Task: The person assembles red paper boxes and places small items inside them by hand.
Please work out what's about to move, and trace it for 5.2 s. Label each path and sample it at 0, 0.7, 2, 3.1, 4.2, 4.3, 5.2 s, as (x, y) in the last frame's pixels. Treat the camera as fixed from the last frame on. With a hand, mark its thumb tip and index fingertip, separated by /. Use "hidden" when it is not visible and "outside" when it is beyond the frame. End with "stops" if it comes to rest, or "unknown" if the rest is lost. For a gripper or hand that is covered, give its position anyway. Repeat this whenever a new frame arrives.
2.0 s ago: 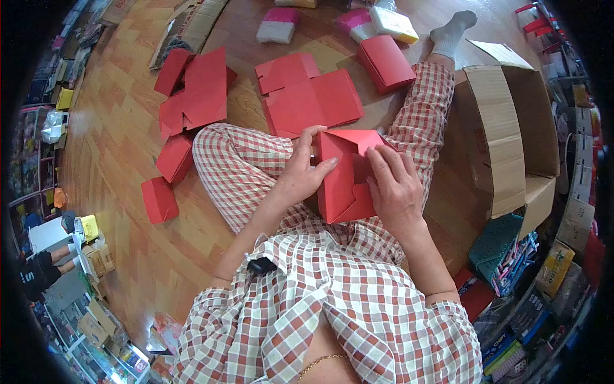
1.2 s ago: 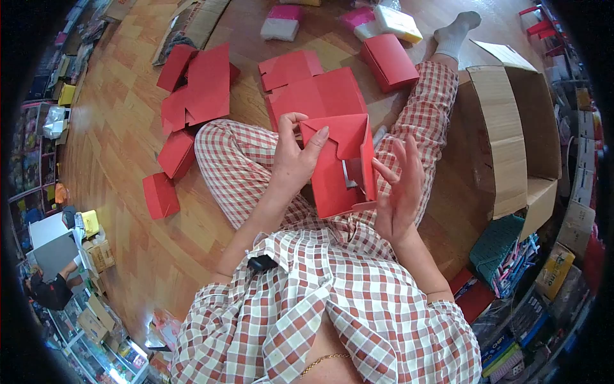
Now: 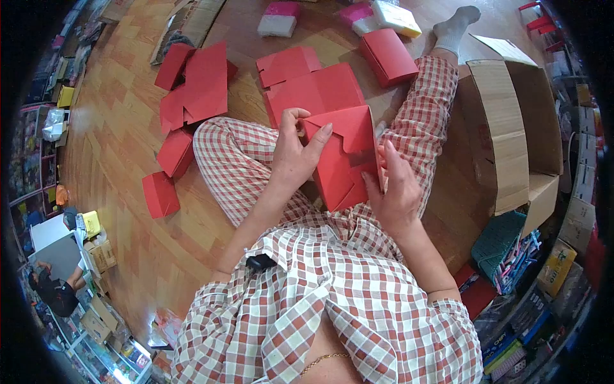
red paper box: (342, 156) (346, 156) (347, 121) (354, 129) (342, 119) (339, 117) (322, 130)
pink and white packet: (278, 20) (278, 20) (278, 20) (272, 28) (333, 139) (335, 132) (325, 143)
left hand: (331, 128)/(307, 115) (340, 156)/(312, 117) (358, 181)/(378, 172) (284, 42)/(252, 23) (313, 156)/(337, 140) (311, 153)/(335, 135) (312, 154)/(328, 142)
right hand: (365, 172)/(382, 146) (357, 158)/(374, 140) (362, 120)/(368, 112) (396, 126)/(390, 121) (365, 115)/(358, 109) (360, 118)/(354, 110) (361, 138)/(348, 125)

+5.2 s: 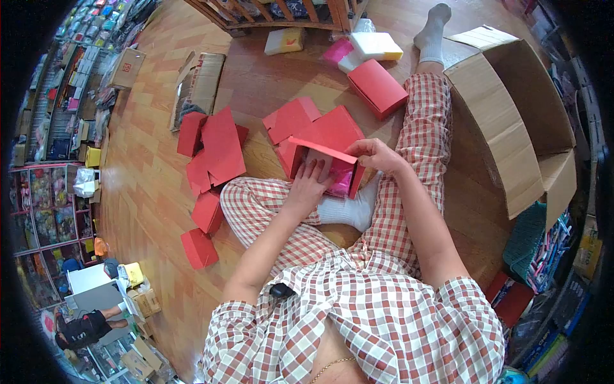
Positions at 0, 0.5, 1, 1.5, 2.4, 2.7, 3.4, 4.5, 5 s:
red paper box: (325, 165) (324, 158) (322, 159) (326, 163) (341, 166) (338, 177) (336, 181) stops
left hand: (321, 188)/(333, 175) (326, 198)/(328, 191) (336, 197)/(331, 176) (270, 158)/(271, 152) (312, 166)/(308, 147) (313, 169)/(309, 149) (310, 171)/(317, 162) (311, 178)/(316, 170) (311, 187)/(316, 179)
right hand: (361, 164)/(347, 155) (353, 158)/(341, 150) (351, 156)/(341, 150) (354, 176)/(349, 151) (358, 176)/(353, 153) (359, 179)/(357, 157) (356, 195)/(352, 178) (354, 183)/(352, 171) (355, 192)/(352, 181)

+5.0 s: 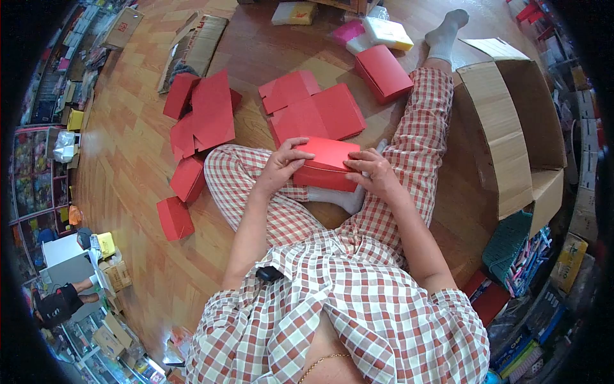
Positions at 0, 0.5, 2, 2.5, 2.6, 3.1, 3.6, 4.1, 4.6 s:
red paper box: (326, 164) (324, 162) (249, 57) stops
red paper box: (206, 115) (206, 115) (236, 87) (338, 150) (330, 148) (316, 168) (321, 168) (340, 170) (341, 169)
left hand: (305, 163)/(312, 156) (306, 174)/(313, 164) (236, 93)/(224, 86) (315, 132)/(313, 128) (297, 124)/(309, 120) (285, 134)/(295, 132) (277, 166)/(280, 144) (312, 163)/(296, 136) (313, 162)/(302, 141)
right hand: (350, 174)/(348, 162) (349, 177)/(345, 166) (367, 148)/(368, 139) (374, 148)/(364, 134) (364, 150)/(359, 132) (339, 180)/(340, 138) (352, 144)/(342, 137) (374, 128)/(350, 143) (379, 128)/(357, 138)

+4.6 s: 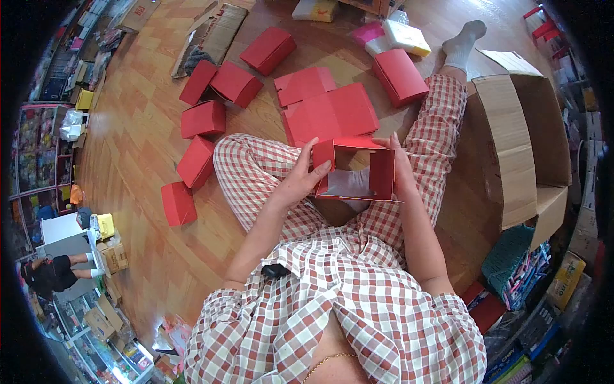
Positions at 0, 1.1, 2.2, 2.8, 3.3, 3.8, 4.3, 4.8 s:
red paper box: (353, 171) (342, 164) (359, 161) (359, 157) (353, 154) (356, 154) (351, 157) (351, 160)
left hand: (326, 162)/(317, 139) (325, 147)/(306, 129) (336, 150)/(340, 121) (333, 153)/(346, 145) (326, 148)/(332, 135) (329, 149)/(337, 137) (329, 155)/(337, 140) (343, 160)/(333, 124)
right hand: (394, 133)/(371, 142) (358, 168)/(361, 142) (389, 161)/(388, 154) (387, 158)/(384, 148) (378, 174)/(389, 134) (387, 180)/(394, 160) (368, 168)/(378, 133) (360, 164)/(374, 144)

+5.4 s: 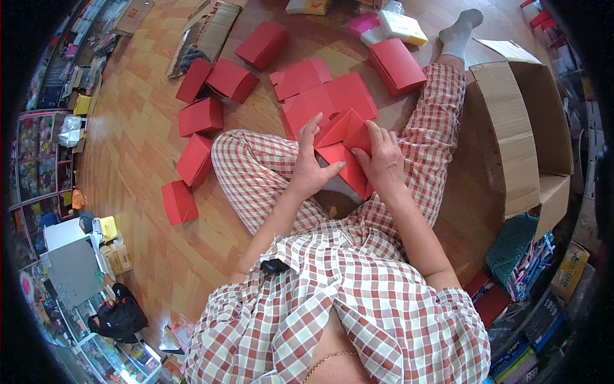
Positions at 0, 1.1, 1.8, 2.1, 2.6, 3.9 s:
red paper box: (346, 152) (345, 153) (363, 125) (377, 109) (367, 116) (355, 110)
yellow and white packet: (403, 28) (403, 28) (403, 28) (403, 28) (403, 28) (341, 128)
left hand: (341, 164)/(319, 116) (337, 162)/(303, 110) (360, 194)/(367, 188) (369, 190)/(382, 182) (383, 19)/(370, 21) (324, 151)/(321, 128)
right hand: (357, 151)/(369, 122) (361, 160)/(368, 126) (392, 131)/(387, 132) (408, 118)/(400, 113) (396, 119)/(386, 116) (377, 110)/(370, 105)

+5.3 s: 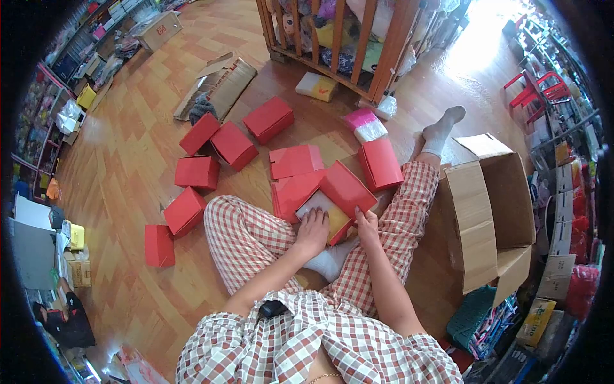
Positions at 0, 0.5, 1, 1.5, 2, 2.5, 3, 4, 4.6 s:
red paper box: (336, 202) (340, 220) (334, 231) (334, 243) (332, 245) (331, 244) (332, 243) (330, 247) (332, 234)
yellow and white packet: (324, 213) (330, 241) (335, 246) (332, 248) hidden hidden hidden hidden hidden
left hand: (324, 228)/(325, 210) (309, 218)/(309, 205) (316, 232)/(316, 219) (319, 232)/(319, 215) (319, 235)/(323, 231) (308, 256)/(319, 234) (310, 252)/(321, 238) (304, 264)/(319, 256) (325, 248)/(323, 236)
right hand: (357, 206)/(351, 203) (368, 215)/(359, 210) (361, 237)/(360, 215) (351, 242)/(354, 223) (347, 271)/(348, 242) (346, 259)/(344, 238) (346, 258)/(344, 239) (350, 273)/(339, 258) (350, 249)/(342, 236)

